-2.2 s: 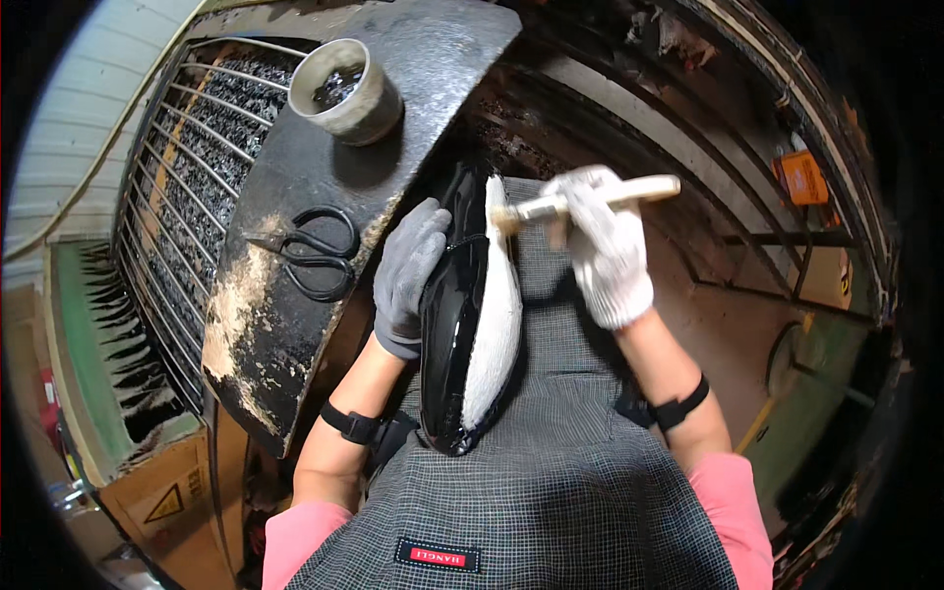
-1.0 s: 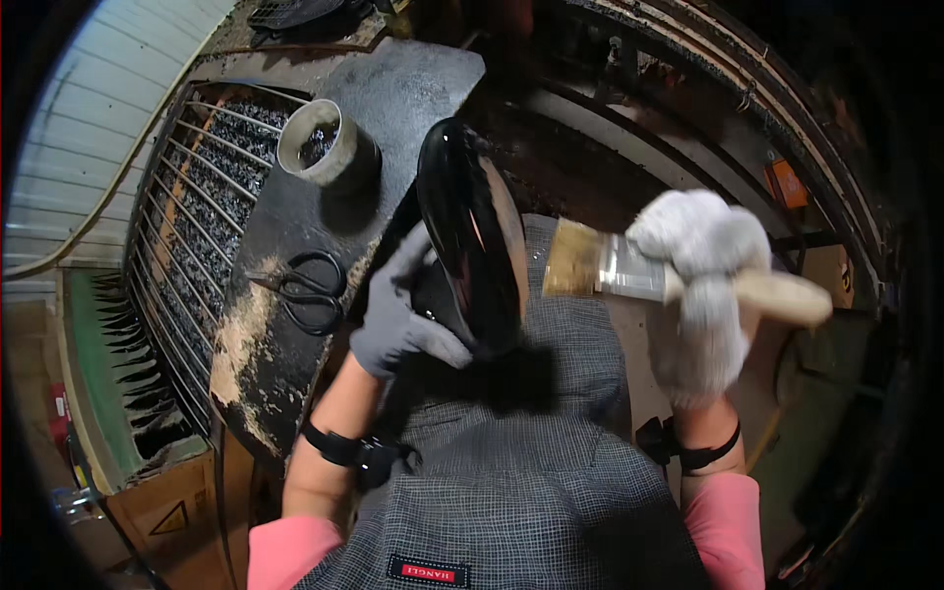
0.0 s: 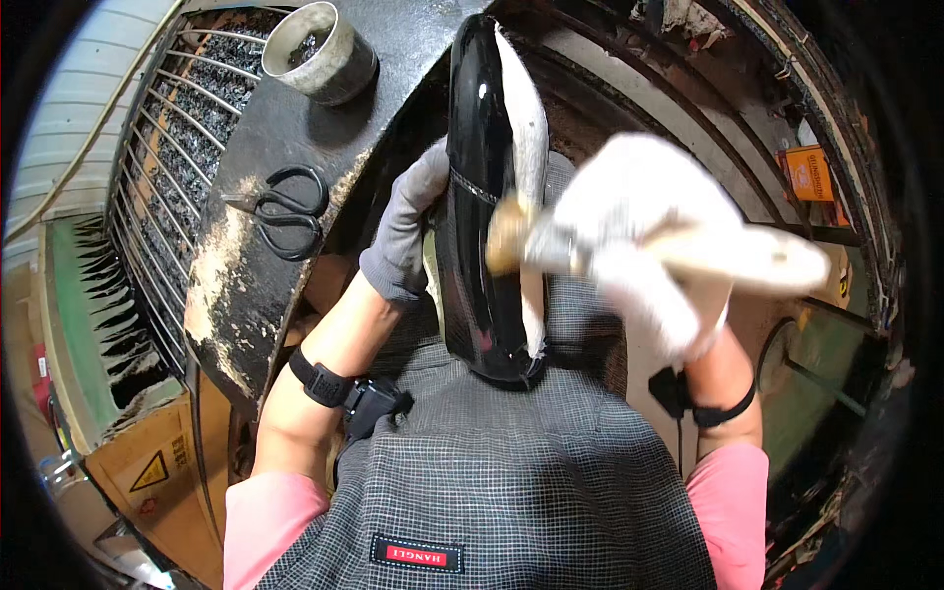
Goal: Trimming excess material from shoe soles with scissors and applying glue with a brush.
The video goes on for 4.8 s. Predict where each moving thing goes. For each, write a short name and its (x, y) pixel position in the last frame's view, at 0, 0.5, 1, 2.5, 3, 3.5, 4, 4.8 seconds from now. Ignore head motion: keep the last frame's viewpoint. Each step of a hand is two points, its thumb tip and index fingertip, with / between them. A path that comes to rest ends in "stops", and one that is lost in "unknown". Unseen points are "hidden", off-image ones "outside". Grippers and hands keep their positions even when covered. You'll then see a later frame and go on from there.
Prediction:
wooden-handled glue brush: (649, 251) (682, 208) (681, 173) hidden (313, 33) stops
black-handled scissors: (277, 209) (277, 209) (277, 209) (277, 209) (277, 209) (286, 209) (433, 219) (532, 179)
glossy black shoe with white underside: (494, 206) (507, 198) (539, 201) hidden hidden hidden hidden hidden
glossy black shoe with white underside: hidden hidden hidden hidden hidden (158, 322) (183, 358) (458, 295)
left hand: (430, 161)/(479, 143) (460, 119)/(525, 127) (591, 209)/(591, 157) (189, 341)/(176, 342) (178, 348)/(172, 347) (177, 280)/(155, 262) (139, 346)/(158, 244) (486, 174)/(489, 180)
right hand: (597, 266)/(618, 247) (626, 240)/(627, 236) (660, 198)/(656, 192) unknown

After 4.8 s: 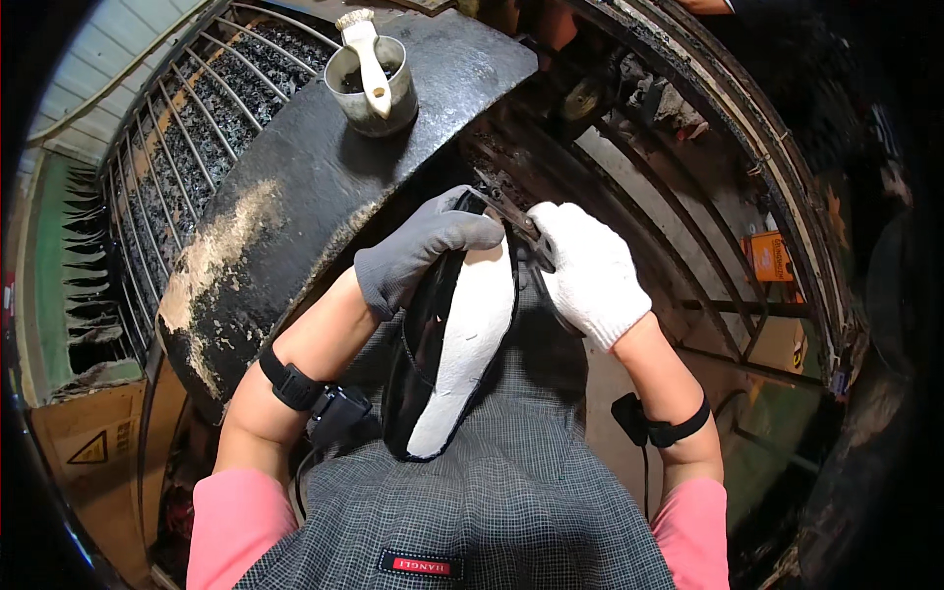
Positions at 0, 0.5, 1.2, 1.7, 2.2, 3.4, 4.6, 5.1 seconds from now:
wooden-handled glue brush: (367, 62) (367, 62) (367, 62) (367, 62) (367, 62) (361, 63) outside (546, 229)
black-handled scissors: (528, 239) (519, 254) (444, 301) (424, 343) (459, 415) (315, 201) stops
glossy black shoe with white underside: (454, 327) (441, 336) (359, 334) (360, 328) (363, 329) (299, 326) (301, 335) (401, 318)
left hand: (498, 227)/(497, 233) (484, 235)/(487, 227) (341, 328)/(381, 279) (327, 294)/(366, 274) (321, 298)/(364, 271) (314, 310)/(330, 242) (347, 290)/(329, 216) (410, 266)/(399, 217)
right hand: (527, 250)/(539, 224) (523, 277)/(536, 261) (428, 329)/(421, 319) (435, 368)/(436, 352) (462, 423)/(465, 416) (367, 45)/(359, 42) (382, 1)/(384, 2) (564, 215)/(551, 213)

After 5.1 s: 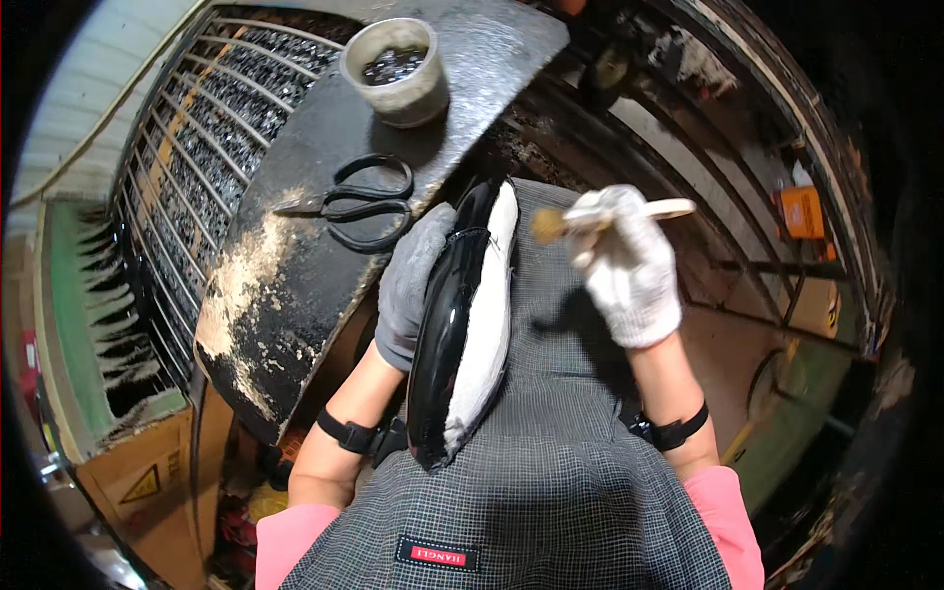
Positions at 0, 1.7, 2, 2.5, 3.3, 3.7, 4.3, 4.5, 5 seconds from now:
wooden-handled glue brush: (608, 217) (781, 232) (707, 65) (724, 108) (728, 290) (743, 294) (783, 257) (805, 233) (823, 245)
glossy black shoe with white underside: (463, 322) (566, 218) (542, 236) (561, 251) (560, 248) (570, 266) (619, 193) (632, 235) (631, 236)
left hand: (464, 265)/(449, 215) (555, 290)/(545, 169) (513, 294)/(526, 207) (534, 283)/(556, 209) (515, 173)/(563, 188) (603, 279)/(605, 250) (611, 282)/(626, 191) (591, 257)/(655, 173) (577, 262)/(647, 178)
right hand: (626, 202)/(610, 200) (790, 214)/(770, 214) (697, 45)/(675, 51) (699, 91)/(682, 97) (686, 297)/(680, 291) (711, 310)/(709, 296) (787, 246)/(771, 243) (819, 222)/(797, 214) (806, 242)/(804, 235)

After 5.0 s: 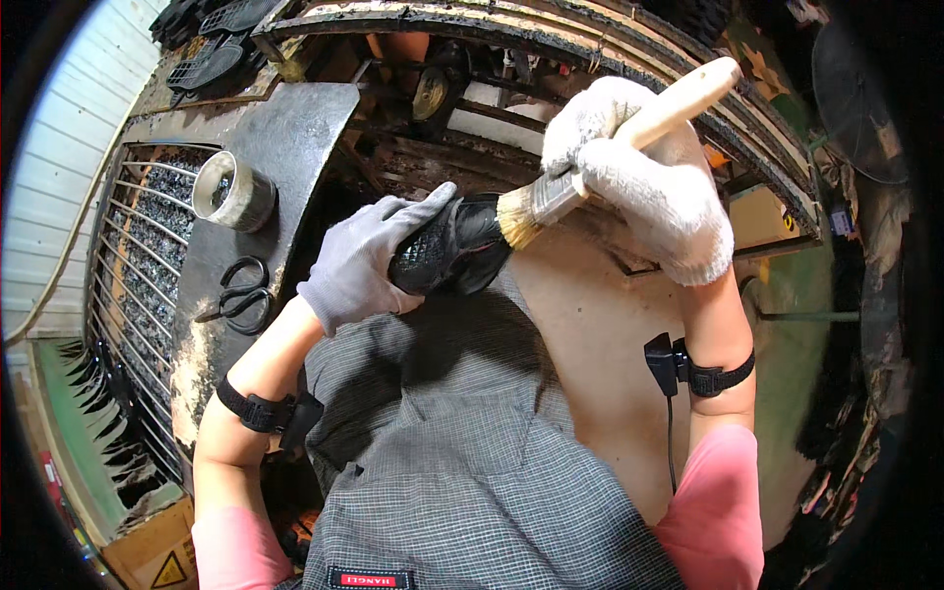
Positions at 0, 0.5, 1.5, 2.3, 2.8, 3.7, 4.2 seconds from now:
wooden-handled glue brush: (612, 152) (589, 130) (654, 34) (229, 157) (204, 185) stops
black-handled scissors: (236, 298) (236, 298) (236, 298) (236, 298) (237, 294) (308, 301) (348, 255)
glossy black shoe with white underside: (454, 246) (435, 242) (511, 111) hidden hidden hidden (525, 115)
glossy black shoe with white underside: hidden hidden hidden (115, 393) (125, 373) (202, 439) (285, 373)
left hand: (416, 288)/(445, 187) (427, 330)/(440, 224) (534, 169)/(505, 133) (153, 350)/(132, 328) (143, 372)/(122, 362) (212, 400)/(231, 341) (298, 318)/(330, 294)
right hand: (587, 163)/(585, 157) (564, 134)/(580, 125) (667, 22)/(655, 21) (235, 145)/(210, 150) (262, 290)/(241, 290) (331, 305)/(300, 278) (387, 261)/(347, 235)

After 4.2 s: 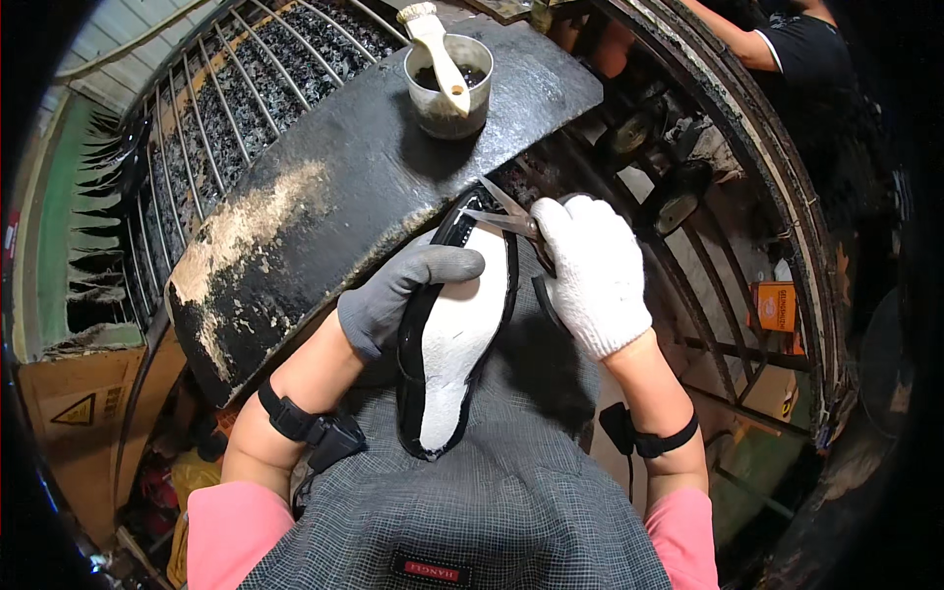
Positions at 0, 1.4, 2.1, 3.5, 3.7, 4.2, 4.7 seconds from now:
wooden-handled glue brush: (437, 56) (437, 56) (437, 56) (437, 56) (437, 56) (437, 56) outside
black-handled scissors: (528, 233) (447, 326) (475, 409) (534, 422) (587, 363) (325, 185) (325, 185)
glossy black shoe with white underside: (457, 322) (393, 325) (390, 331) (393, 361) (332, 318) (335, 339) (354, 332)
left hand: (466, 263)/(497, 257) (371, 283)/(396, 256) (384, 302)/(390, 264) (312, 272)/(343, 251) (305, 319)/(310, 272) (388, 345)/(383, 248) (392, 318)/(399, 252)
right hand: (555, 260)/(545, 217) (451, 339)/(451, 338) (479, 434)/(481, 426) (546, 415)/(557, 407) (565, 364)/(576, 346) (419, 124)/(405, 107) (458, 16)/(452, 3)

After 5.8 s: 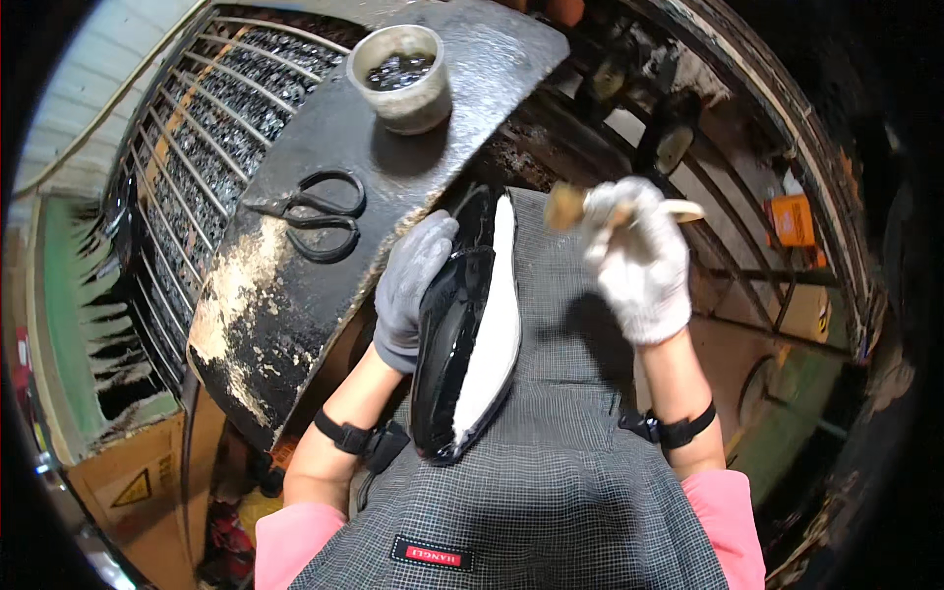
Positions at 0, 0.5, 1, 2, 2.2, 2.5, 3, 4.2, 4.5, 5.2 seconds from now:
wooden-handled glue brush: (619, 211) (581, 166) (708, 359) (706, 197) (691, 321) (710, 258) (737, 288) (853, 203) (742, 51) (330, 67)
glossy black shoe with white underside: (466, 324) (503, 314) (529, 274) (545, 257) (548, 259) (547, 252) (603, 280) hidden hidden hidden
left hand: (459, 276)/(446, 240) (489, 269)/(487, 238) (514, 240)/(525, 178) (533, 251)/(538, 195) (507, 229)/(540, 202) (491, 176)/(559, 196) (619, 255)/(635, 231) (664, 309)/(684, 279) (281, 252)/(278, 227) (154, 246)/(130, 203)
right hand: (647, 194)/(620, 186) (572, 160)/(566, 170) (710, 359)/(717, 347) (672, 185)/(654, 163) (662, 330)/(660, 312) (684, 265)/(673, 270) (715, 314)/(707, 293) (878, 242)/(866, 202) (744, 81)/(714, 52) (342, 238)/(301, 219)

